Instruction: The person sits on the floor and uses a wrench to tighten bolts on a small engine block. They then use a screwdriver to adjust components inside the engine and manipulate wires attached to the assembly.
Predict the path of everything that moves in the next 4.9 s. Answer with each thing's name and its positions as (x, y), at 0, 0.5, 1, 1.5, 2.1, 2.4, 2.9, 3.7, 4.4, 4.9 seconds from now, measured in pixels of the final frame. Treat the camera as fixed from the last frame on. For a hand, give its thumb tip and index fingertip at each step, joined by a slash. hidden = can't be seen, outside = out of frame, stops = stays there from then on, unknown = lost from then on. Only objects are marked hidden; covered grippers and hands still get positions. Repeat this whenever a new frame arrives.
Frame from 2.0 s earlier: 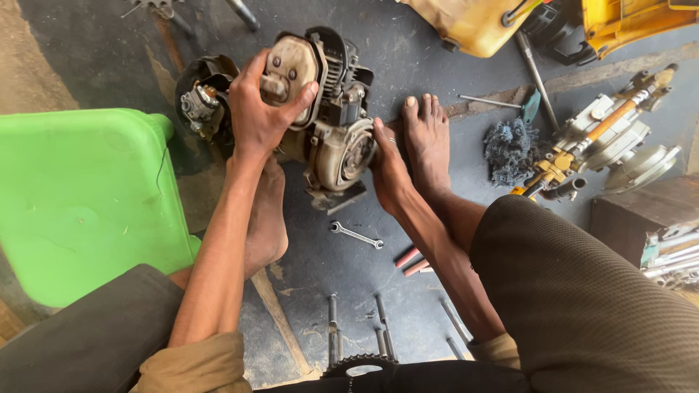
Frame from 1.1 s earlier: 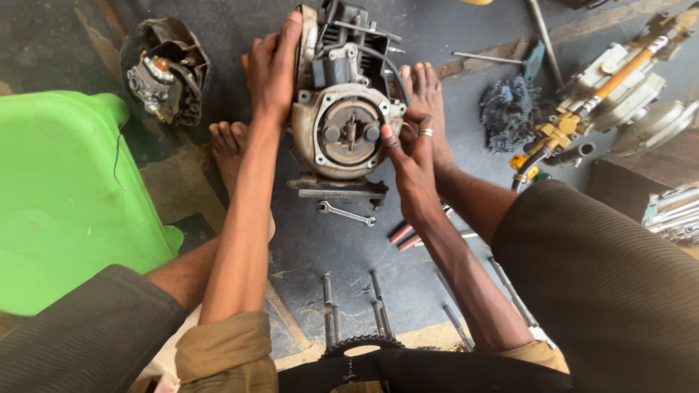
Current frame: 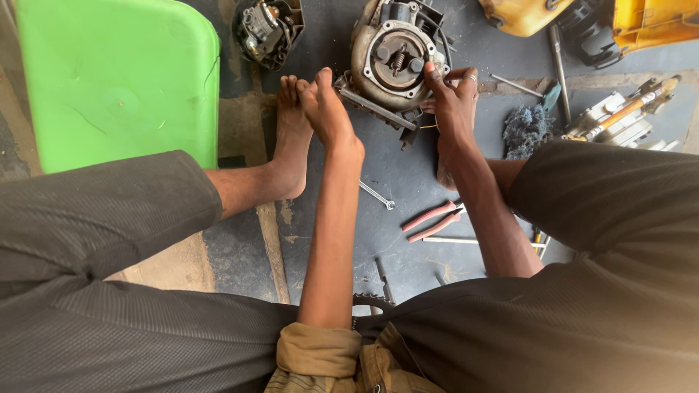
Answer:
small engine block: (395, 55) (399, 54) (398, 56) (395, 56) (372, 45) (373, 57) (376, 85) (393, 77) (395, 68) (395, 70)
teal T-handle screwdriver: (531, 91) (531, 91) (531, 91) (531, 91) (531, 91) (531, 91) (518, 81) (494, 156) (420, 140) (406, 148)
left hand: (323, 68)/(326, 72) (358, 114)/(347, 95) (379, 118)/(371, 106) (374, 122)/(363, 111) (343, 109)/(335, 94) (317, 98)/(307, 87) (316, 113)/(310, 83) (325, 112)/(332, 90) (325, 110)/(342, 88) (327, 109)/(344, 88)
right hand: (431, 64)/(446, 76) (435, 62)/(451, 70) (438, 72)/(449, 74) (440, 209)/(442, 195) (523, 233)/(527, 224) (518, 178)/(521, 181) (509, 86)/(508, 61) (437, 110)/(437, 80) (434, 142)/(425, 137) (437, 154)/(414, 140)

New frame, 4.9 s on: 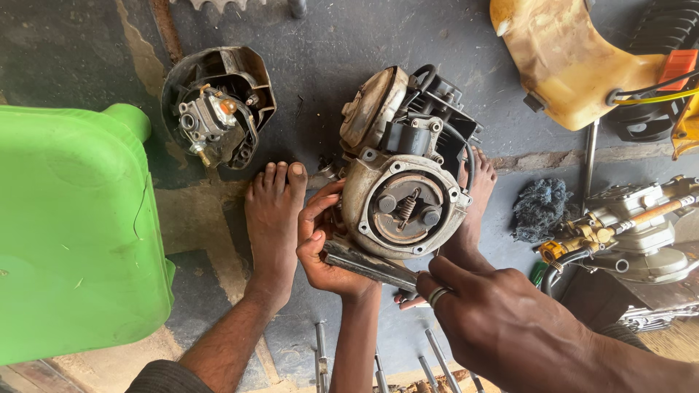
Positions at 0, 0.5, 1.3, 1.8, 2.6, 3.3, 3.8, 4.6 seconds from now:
small engine block: (404, 178) (403, 174) (404, 150) (403, 137) (406, 135) (409, 143) (411, 153) (413, 161)
left hand: (315, 232)/(335, 197) (315, 232)/(333, 197) (334, 184)/(335, 172) (365, 160)/(341, 146) (374, 151)/(352, 140) (383, 166)/(356, 154) (388, 175)/(357, 166) (387, 188)/(350, 175)
right hand: (456, 315)/(426, 282) (402, 308)/(384, 273) (386, 283)/(383, 239) (383, 237)/(411, 217) (395, 243)/(366, 219) (398, 221)/(394, 214) (407, 248)/(382, 237) (396, 288)/(404, 284)

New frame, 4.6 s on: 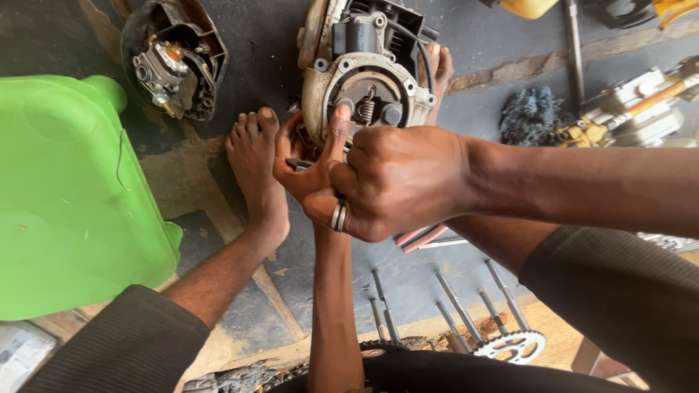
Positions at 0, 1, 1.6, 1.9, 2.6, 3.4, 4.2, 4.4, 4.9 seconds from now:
small engine block: (366, 82) (373, 65) (369, 73) (367, 72) (372, 67) (365, 64) (353, 65) (350, 63) (362, 53)
left hand: (342, 111)/(311, 110) (308, 105)/(307, 96) (288, 110)/(299, 99) (285, 113)/(298, 100) (287, 100)/(296, 93) (276, 102)/(284, 90) (264, 103)/(278, 92) (264, 117)/(276, 105) (264, 124)/(280, 106)
right hand: (349, 195)/(350, 186) (408, 185)/(402, 155) (404, 188)/(380, 156) (398, 177)/(387, 157) (348, 208)/(331, 189) (330, 208)/(346, 203) (294, 215)/(296, 195) (286, 229)/(285, 202) (226, 173)/(229, 131)

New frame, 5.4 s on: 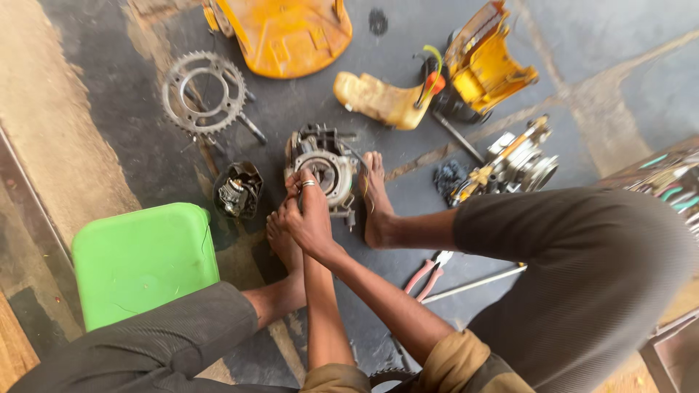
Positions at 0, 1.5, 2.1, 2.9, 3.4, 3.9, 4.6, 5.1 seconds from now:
small engine block: (323, 169) (326, 186) stops
teal T-handle screwdriver: hidden (312, 226) (312, 226) (312, 226) (318, 224) (287, 212) (311, 201) (323, 191)
left hand: (297, 216)/(300, 210) (304, 164)/(306, 133) (314, 168)/(325, 168) (295, 178)/(303, 163) (322, 239)/(317, 222) (296, 206)/(291, 201) (311, 190)/(306, 197) (316, 219)/(319, 209)
right hand: (294, 197)/(293, 185) (317, 160)/(290, 160) (301, 188)/(299, 154) (323, 138)/(309, 142) (336, 118)/(322, 127) (333, 121)/(320, 132) (314, 196)/(304, 182) (324, 181)/(327, 169)

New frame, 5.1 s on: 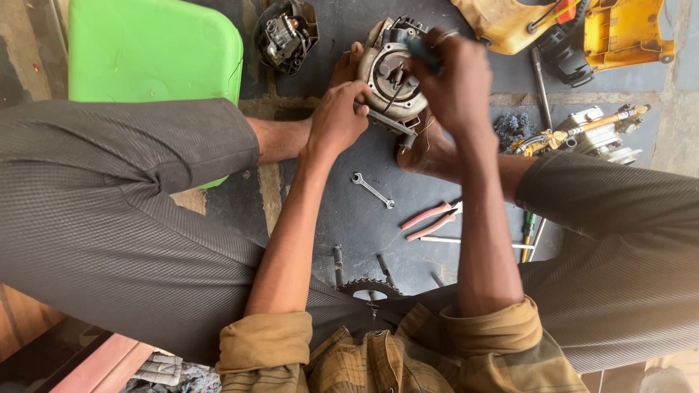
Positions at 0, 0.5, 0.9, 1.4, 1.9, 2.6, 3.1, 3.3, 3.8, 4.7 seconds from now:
small engine block: (393, 74) (401, 72) (399, 77) (397, 84) (396, 92) (397, 88) (398, 80) (401, 79) (413, 66) (426, 51)
teal T-handle screwdriver: (412, 66) (493, 54) (475, 104) (496, 153) (443, 185) (463, 178) (463, 127) (477, 131) (498, 148) (434, 155)
left hand: (363, 108)/(370, 99) (371, 126)/(383, 104) (380, 135)/(373, 117) (371, 141)/(362, 133) (360, 144)/(360, 131) (364, 140)/(356, 128) (377, 149)/(394, 88) (385, 143)/(399, 81) (413, 122)/(409, 69) (452, 50)/(426, 10)
right hand: (409, 59)/(420, 44) (503, 49)/(516, 39) (446, 103)/(452, 96) (483, 164)/(483, 175) (456, 194)/(463, 201) (449, 185)/(454, 192) (447, 141)/(448, 140) (462, 138)/(456, 137) (493, 163)/(493, 167) (427, 166)/(425, 149)

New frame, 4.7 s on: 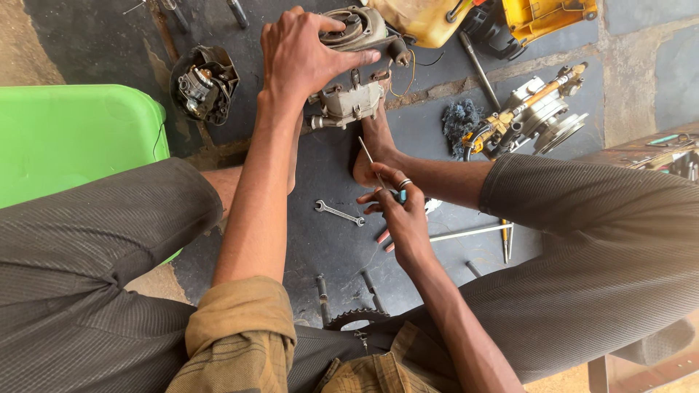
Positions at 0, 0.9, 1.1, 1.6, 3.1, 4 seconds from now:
small engine block: (349, 68) (339, 50) (340, 54) (347, 60) (348, 79) (324, 36)
teal T-handle screwdriver: (381, 178) (344, 187) (343, 184) (341, 183) hidden hidden
left hand: (374, 63)/(338, 26) (358, 18)/outside (363, 22)/(326, 2) (372, 39)/(340, 21) (364, 100)/(338, 55) outside
right hand: (380, 187)/(375, 167) (333, 214)/(336, 193) (331, 219)/(335, 190) (332, 229)/(334, 188) (327, 307)/(323, 297) (329, 283)/(319, 266)

